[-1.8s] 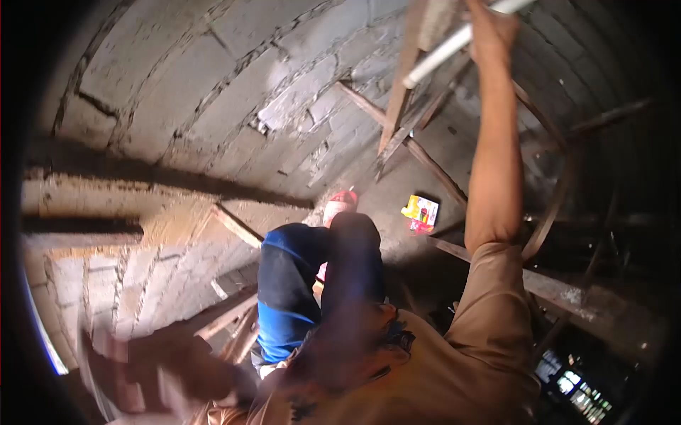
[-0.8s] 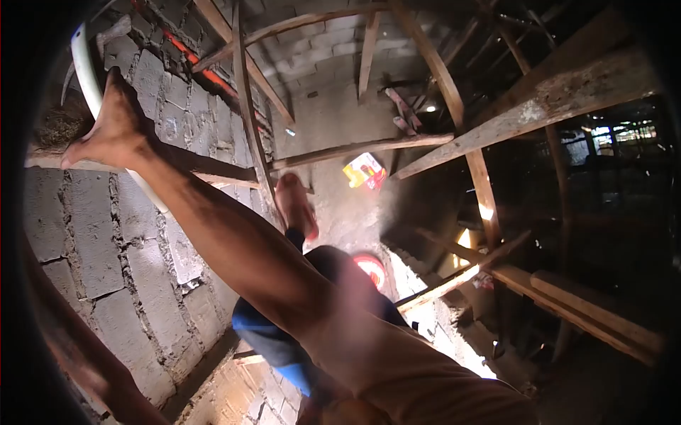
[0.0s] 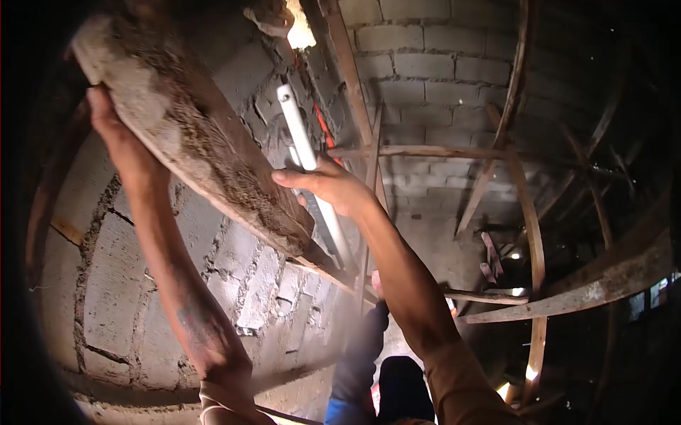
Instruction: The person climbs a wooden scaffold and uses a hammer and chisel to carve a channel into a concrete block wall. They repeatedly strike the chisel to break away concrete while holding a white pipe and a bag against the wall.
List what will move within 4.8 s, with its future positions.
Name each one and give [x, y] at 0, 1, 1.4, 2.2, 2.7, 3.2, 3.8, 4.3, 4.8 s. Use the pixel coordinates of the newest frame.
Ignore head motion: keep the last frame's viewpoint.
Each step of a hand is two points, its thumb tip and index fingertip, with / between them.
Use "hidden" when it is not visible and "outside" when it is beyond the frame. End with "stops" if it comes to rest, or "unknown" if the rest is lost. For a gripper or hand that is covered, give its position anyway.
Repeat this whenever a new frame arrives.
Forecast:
white plastic pipe with a nail through its end: [315, 178] [330, 58] [332, 42] [341, 42] [342, 42] [334, 45] [333, 45] [311, 63] [271, 80]
claw hammer with black grip: [303, 191] hidden hidden [341, 37] [340, 38] [338, 38] [337, 39] [309, 60] [268, 79]
left hand: [91, 94]/[124, 65] [318, 100]/[294, 108] [336, 92]/[319, 100] [310, 91]/[294, 100] [304, 99]/[288, 108] [298, 116]/[284, 124] [245, 116]/[233, 113] [252, 123]/[239, 120] [251, 126]/[245, 123]
right hand: [272, 179]/[280, 162] [299, 147]/[292, 150] [335, 41]/[331, 36] [331, 45]/[331, 44] [335, 45]/[332, 43] [334, 44]/[328, 41] [331, 45]/[328, 42] [305, 68]/[309, 65] [269, 75]/[268, 82]

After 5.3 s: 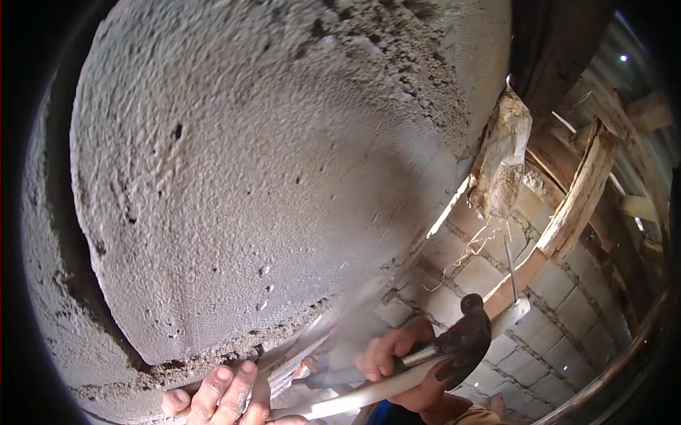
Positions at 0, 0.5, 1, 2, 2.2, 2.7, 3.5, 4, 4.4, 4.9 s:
white plastic pipe with a nail through its end: [410, 377] [418, 367] [378, 346] [372, 323] [379, 315] [198, 300] [115, 368] hidden hidden hidden
claw hammer with black grip: [402, 363] [380, 364] [349, 338] [340, 336] [353, 332] [186, 372] [136, 354] [101, 354] [76, 351] hidden
crumpled dirty white sack: [502, 157] [502, 157] [502, 157] [502, 157] [502, 157] [502, 157] [502, 157] [481, 153] [477, 162] [469, 158]
left hand: [256, 393]/[259, 388] [270, 404]/[251, 381] outside/[271, 390] [374, 393]/[327, 323] [351, 379]/[319, 323] [268, 335]/[148, 379] [233, 339]/[106, 353] [191, 352]/[114, 392] [172, 360]/[124, 357] [176, 373]/[132, 360]
right hand: [456, 367]/[393, 356] [425, 362]/[363, 360] [417, 325]/[334, 326] [339, 340]/[309, 346] [391, 358]/[359, 339] [460, 256]/[498, 223] [513, 119]/[525, 108] [499, 120]/[514, 112] [505, 125]/[513, 120] [502, 128]/[510, 125]

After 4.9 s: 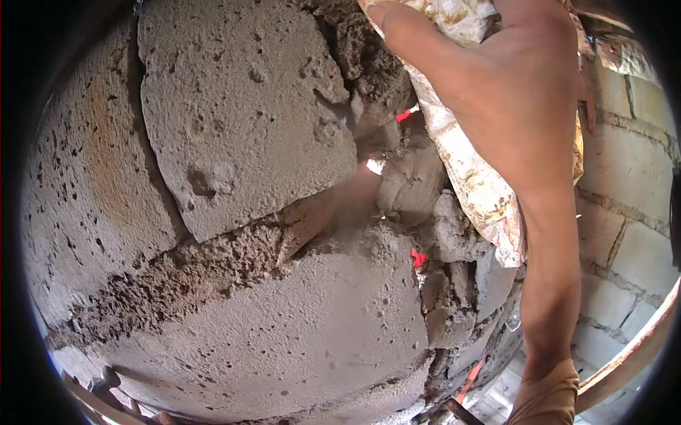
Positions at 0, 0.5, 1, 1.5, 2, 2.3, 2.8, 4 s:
white plastic pipe with a nail through its end: [106, 411] [123, 415] [135, 414] [162, 424] outside outside [162, 422] outside
claw hammer with black grip: [119, 398] [122, 403] [136, 409] [149, 409] [157, 414] [158, 410] [172, 415] outside
crumpled dirty white sack: [473, 133] [488, 142] [502, 122] stops
left hand: [165, 420]/[161, 413] [165, 418]/[159, 409] [163, 415]/[133, 406] [175, 408]/[160, 405] [180, 413]/[158, 402] [184, 410]/[168, 405] [189, 421]/[180, 418] outside
right hand: [381, 27]/outside [392, 4]/outside outside/[163, 419] outside unknown

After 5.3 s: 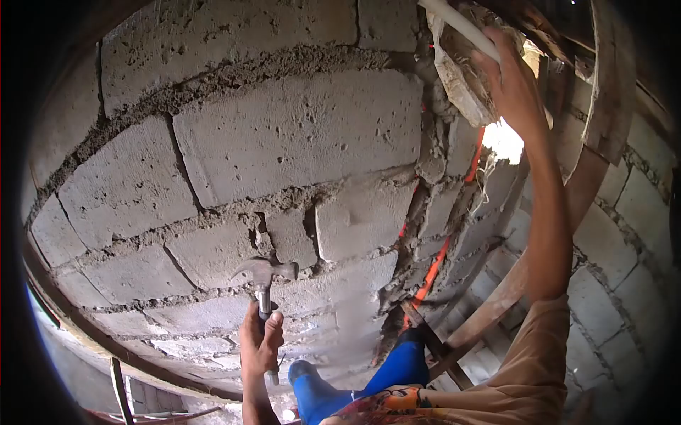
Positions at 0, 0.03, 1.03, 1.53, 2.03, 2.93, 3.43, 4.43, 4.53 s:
white plastic pipe with a nail through its end: [492, 51] [490, 45] [492, 28] [488, 28] [489, 24] [483, 22] [483, 31] [474, 30] [472, 31]
claw hammer with black grip: [264, 310] [263, 308] [308, 82] [353, 65] [380, 45] [394, 47] [334, 24] [334, 50] [365, 55]
crumpled dirty white sack: [473, 69] [474, 66] [460, 64] [457, 64] [461, 62] [459, 59] [463, 65] [457, 64] [454, 62]
left hand: [278, 314]/[276, 312] [275, 313]/[274, 311] [332, 94]/[296, 89] [366, 88]/[320, 71] [402, 56]/[348, 26] [411, 60]/[370, 28] [345, 30]/[314, 18] [352, 64]/[309, 46] [383, 79]/[331, 43]
right hand: [481, 51]/[487, 29] [479, 46]/[486, 24] [474, 24]/[484, 18] [467, 27]/[483, 22] [467, 21]/[483, 19] [470, 19]/[478, 11] [465, 38]/[480, 40] [479, 36]/[478, 20] [481, 36]/[479, 20]

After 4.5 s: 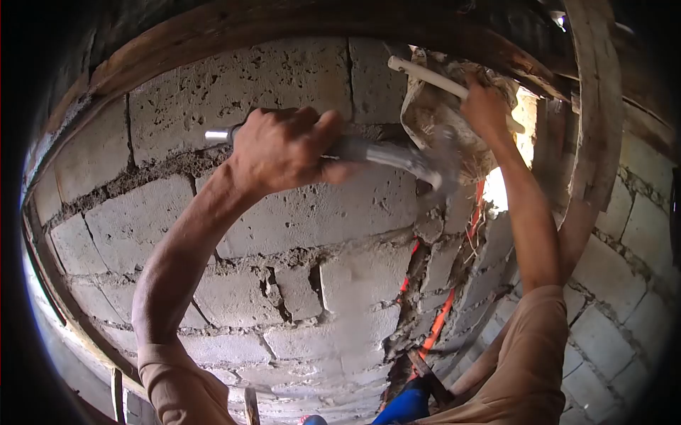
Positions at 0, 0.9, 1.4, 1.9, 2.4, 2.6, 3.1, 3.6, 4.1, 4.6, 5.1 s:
white plastic pipe with a nail through its end: [462, 91] [463, 90] [464, 89] [467, 89] [466, 87] [465, 87] [467, 87] [471, 80] [470, 78] [473, 71] [475, 68]
claw hammer with black grip: [346, 148] [317, 94] [350, 166] [314, 88] [329, 113] [348, 190] [318, 91] [353, 129] [361, 173] [329, 86] [359, 136]
left hand: [360, 170]/[318, 137] [339, 108]/[305, 93] [356, 169]/[327, 137] [334, 103]/[306, 98] [352, 118]/[322, 104] [372, 182]/[344, 152] [339, 99]/[311, 89] [370, 142]/[334, 119] [375, 172]/[347, 142] [345, 91]/[317, 80] [363, 130]/[339, 102]
right hand: [470, 96]/[468, 78] [473, 98]/[466, 78] [474, 95]/[468, 77] [472, 92]/[470, 77] [473, 92]/[472, 75] [469, 93]/[469, 75] [471, 92]/[470, 74] [475, 86]/[472, 71] [474, 87]/[474, 69] [480, 75]/[477, 64] [484, 69]/[481, 56]

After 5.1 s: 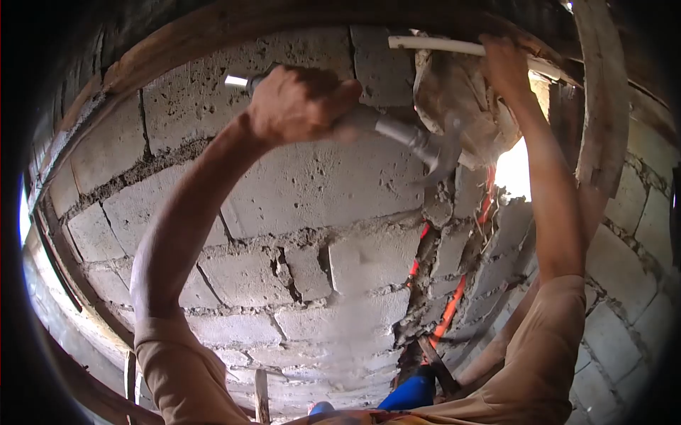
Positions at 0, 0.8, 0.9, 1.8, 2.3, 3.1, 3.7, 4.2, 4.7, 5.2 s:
white plastic pipe with a nail through its end: [479, 50] [473, 56] [472, 63] [465, 51] [458, 71] [459, 84] [459, 85] [454, 72] [438, 71] [437, 69]
claw hammer with black grip: [356, 117] [295, 118] [266, 125] [253, 138] [249, 145] [306, 151] [376, 127] [371, 115] [351, 148] [370, 156]
crumpled dirty white sack: [465, 104] [461, 104] [459, 106] [458, 103] [449, 111] [446, 120] [446, 127] [447, 118] [439, 119] [439, 119]
left hand: [360, 111]/[337, 86] [308, 129]/[279, 115] [281, 135]/[256, 132] [263, 147]/[241, 144] [260, 152]/[238, 148] [314, 153]/[335, 164] [376, 117]/[400, 121] [373, 119]/[398, 130] [356, 144]/[379, 144] [375, 152]/[395, 151]
right hand: [488, 51]/[485, 38] [459, 61]/[471, 52] [453, 63]/[471, 56] [454, 57]/[458, 48] [451, 77]/[454, 61] [431, 83]/[438, 67] [432, 81]/[435, 64] [435, 74]/[438, 55] [419, 74]/[430, 61] [419, 75]/[431, 64]

